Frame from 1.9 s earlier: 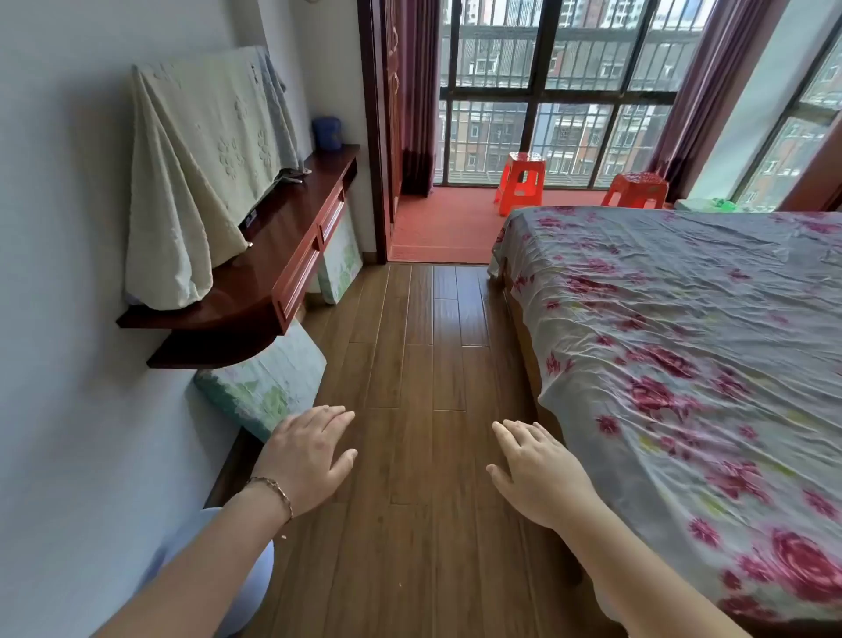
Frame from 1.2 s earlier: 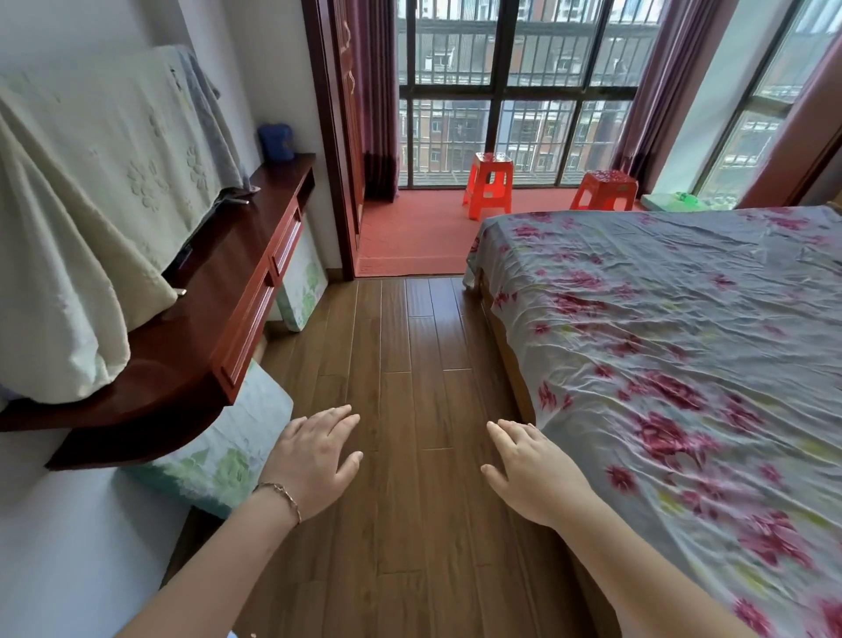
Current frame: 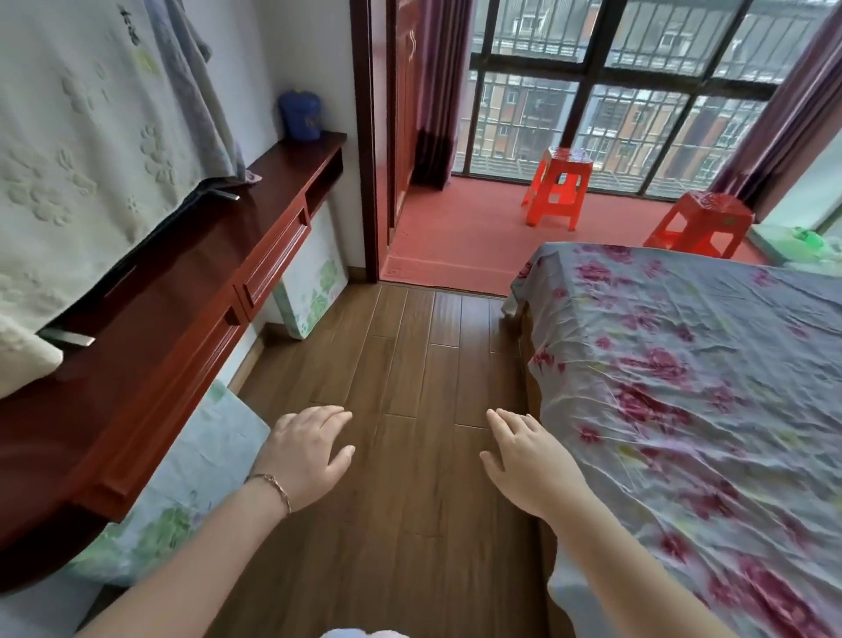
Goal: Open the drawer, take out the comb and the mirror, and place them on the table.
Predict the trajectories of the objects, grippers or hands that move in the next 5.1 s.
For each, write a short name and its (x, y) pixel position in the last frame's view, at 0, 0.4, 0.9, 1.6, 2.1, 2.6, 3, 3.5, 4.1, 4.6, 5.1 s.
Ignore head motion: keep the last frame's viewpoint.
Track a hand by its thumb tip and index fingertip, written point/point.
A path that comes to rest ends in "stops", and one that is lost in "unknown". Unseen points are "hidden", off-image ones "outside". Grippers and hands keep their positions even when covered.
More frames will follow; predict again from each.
red wooden drawer: (174, 401) (174, 401) (174, 401) (174, 401) (174, 401) (174, 401) (189, 391) (192, 392) (208, 394) (217, 394) (226, 398)
left hand: (354, 442)/(353, 410) (315, 379)/(307, 357) (190, 330)/(179, 333) (133, 381)/(100, 386) (165, 421)/(168, 422) (160, 481)/(171, 469) (157, 471)/(159, 462) (170, 476)/(179, 466) (192, 478)/(202, 471) (207, 479)/(218, 473) (223, 483)/(234, 478)
right hand: (479, 440)/(485, 397) (417, 363)/(413, 331) (284, 297)/(272, 282) (184, 330)/(151, 327) (224, 344)/(222, 354) (241, 350)/(235, 358) (233, 351)/(227, 362) (244, 352)/(240, 363) (257, 352)/(251, 364) (268, 353)/(260, 363) (284, 354)/(280, 369)

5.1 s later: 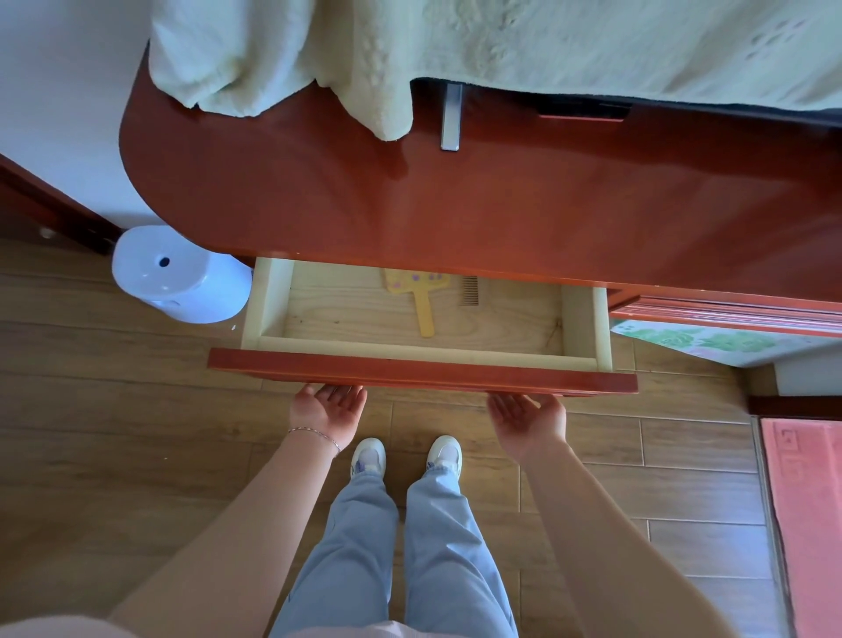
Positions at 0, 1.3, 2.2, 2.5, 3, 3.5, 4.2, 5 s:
red wooden drawer: (424, 346) (422, 386) (422, 402) (421, 413) (423, 427) stops
yellow hand mirror: (418, 289) (418, 289) (418, 289) (418, 289) (418, 289) (418, 289) (418, 289) (411, 329)
cream comb: (472, 291) (472, 291) (472, 291) (472, 291) (472, 291) (472, 291) (472, 291) (470, 340)
left hand: (314, 386)/(338, 383) (304, 431)/(335, 424) (300, 453)/(331, 447) (301, 458)/(338, 446) (313, 476)/(332, 469) (423, 543)/(417, 538) (395, 395)/(399, 377) (425, 380)/(397, 392)
right hand: (522, 395)/(503, 386) (523, 438)/(502, 421) (526, 454)/(504, 441) (524, 465)/(506, 452) (500, 486)/(482, 474) (434, 516)/(428, 502) (481, 396)/(475, 365) (459, 362)/(490, 362)

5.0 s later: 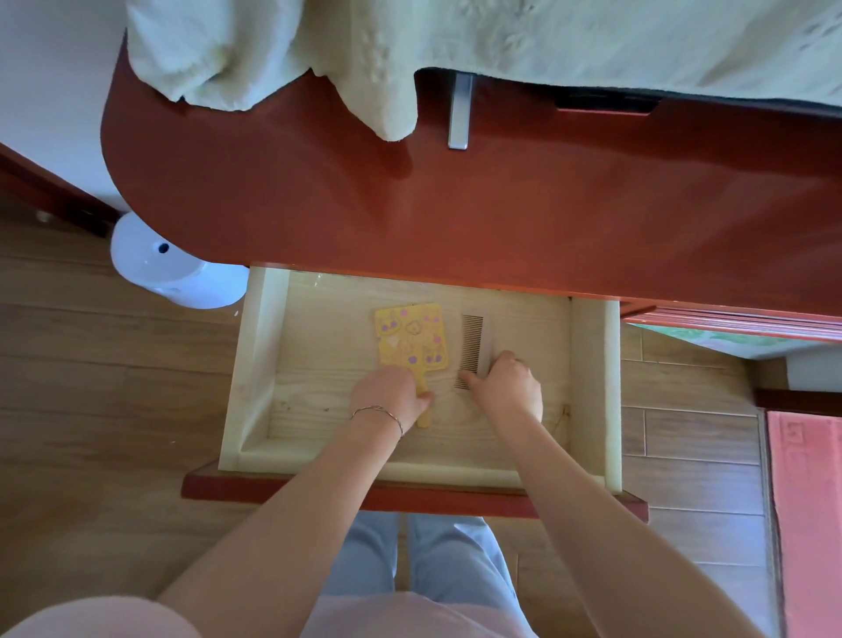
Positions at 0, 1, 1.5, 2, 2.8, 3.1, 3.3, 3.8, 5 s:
yellow hand mirror: (413, 347) (413, 362) (422, 389) (477, 330) (534, 174) (535, 173) (531, 180) (524, 178) (513, 188)
cream comb: (475, 349) (472, 373) (504, 387) (555, 332) (627, 187) (614, 186) (607, 193) (600, 194) (588, 202)
left hand: (428, 388)/(399, 400) (420, 393)/(415, 407) (409, 422)/(414, 424) (452, 381)/(460, 380) (516, 236)/(519, 242) (518, 231)/(522, 237) (516, 233)/(505, 250) (520, 220)/(493, 232) (443, 320)/(434, 295)
right hand: (463, 371)/(495, 370) (484, 371)/(485, 379) (517, 388)/(512, 390) (557, 337)/(550, 343) (621, 221)/(616, 222) (612, 212)/(604, 220) (607, 215)/(600, 228) (601, 216)/(599, 228) (535, 327)/(536, 310)

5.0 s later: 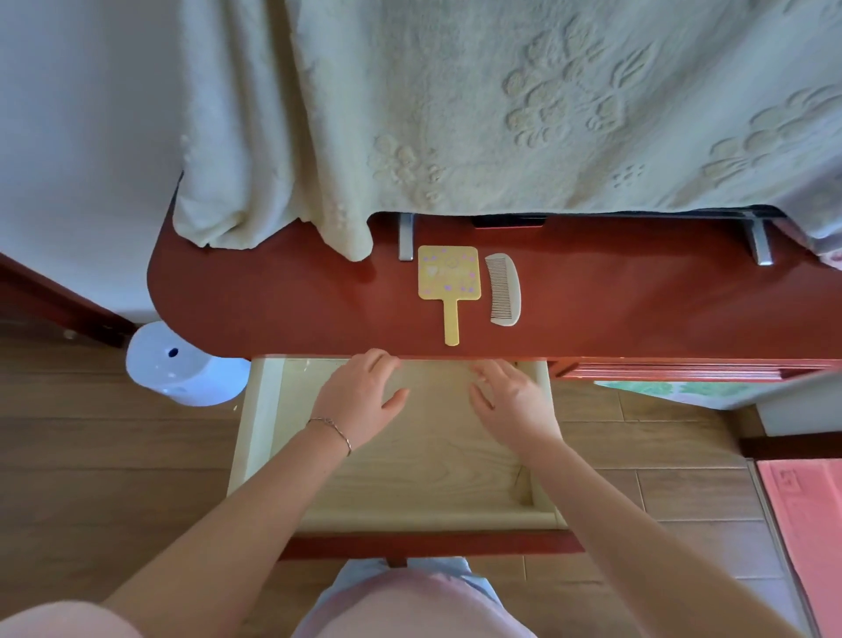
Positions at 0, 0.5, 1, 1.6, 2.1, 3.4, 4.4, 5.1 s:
red wooden drawer: (401, 493) (401, 493) (401, 493) (403, 475) (403, 460) (403, 417) (405, 386) (405, 379)
left hand: (402, 386)/(395, 367) (371, 489)/(365, 447) (338, 571)/(347, 492) (336, 555)/(341, 475) (335, 545)/(339, 449) (341, 458)/(336, 360) (342, 400)/(335, 326) (341, 382)/(337, 331)
right hand: (472, 385)/(474, 372) (432, 503)/(432, 445) (457, 552)/(450, 474) (458, 538)/(453, 453) (463, 562)/(470, 468) (466, 453)/(466, 371) (466, 401)/(476, 333) (467, 385)/(475, 330)

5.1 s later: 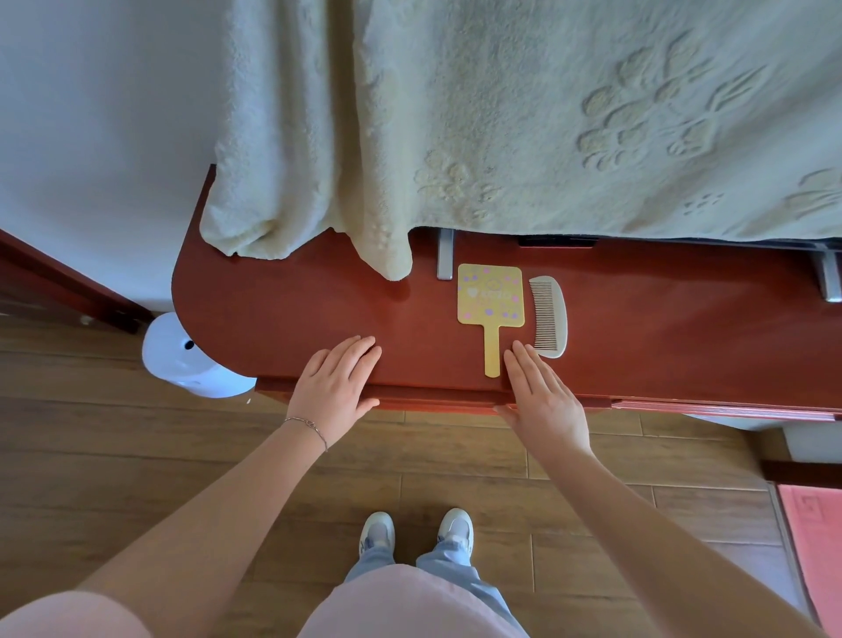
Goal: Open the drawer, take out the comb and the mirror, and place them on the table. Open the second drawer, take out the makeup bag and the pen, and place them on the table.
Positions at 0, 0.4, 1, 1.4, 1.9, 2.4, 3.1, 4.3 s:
left hand: (371, 406)/(368, 352) (371, 396)/(370, 355) (370, 389)/(370, 356) (387, 399)/(380, 353) (499, 463)/(520, 411) (598, 527)/(638, 489) (706, 537)/(741, 496) (743, 421)/(716, 376)
right hand: (503, 416)/(516, 358) (505, 403)/(515, 359) (508, 398)/(512, 360) (502, 398)/(514, 350) (629, 522)/(670, 477) outside outside outside

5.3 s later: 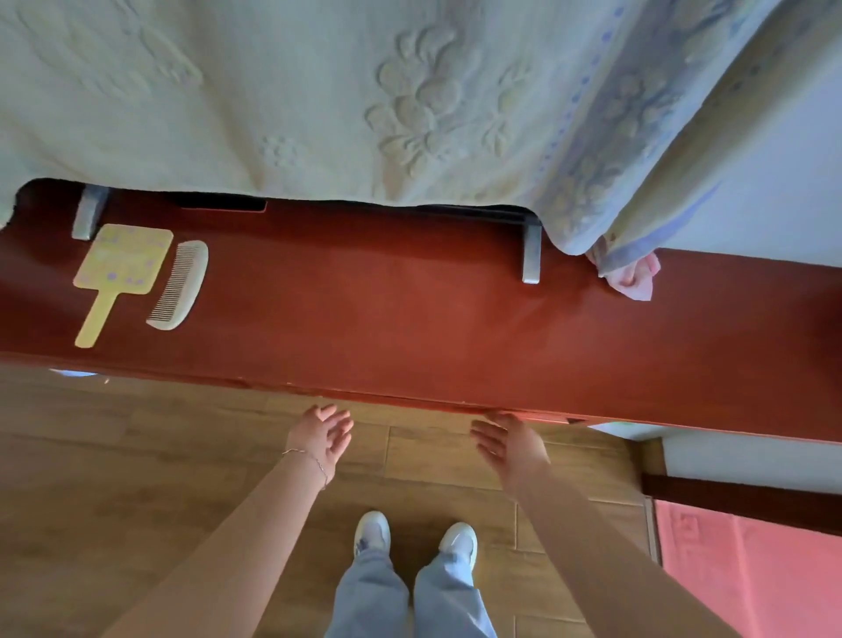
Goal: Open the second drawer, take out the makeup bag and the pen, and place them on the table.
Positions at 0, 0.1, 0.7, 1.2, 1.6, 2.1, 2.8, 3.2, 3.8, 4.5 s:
red wooden drawer: (410, 403) (410, 403) (419, 405) (432, 420) (433, 443) (430, 454) (429, 468) (428, 478) (427, 496) (424, 519)
left hand: (319, 414)/(340, 410) (322, 409)/(343, 406) (326, 404)/(347, 400) (321, 430)/(343, 425) (315, 457)/(336, 452) (311, 471)/(333, 466) (307, 493)/(332, 485) (305, 505)/(330, 496) (307, 524)/(329, 511) (304, 549)/(326, 543)
right hand: (496, 424)/(480, 417) (499, 423)/(482, 415) (502, 425)/(500, 413) (505, 446)/(505, 433) (505, 473)/(503, 459) (506, 487)/(501, 474) (504, 511)/(501, 499) (502, 523)/(500, 512) (500, 545)/(497, 535) (493, 570)/(486, 565)

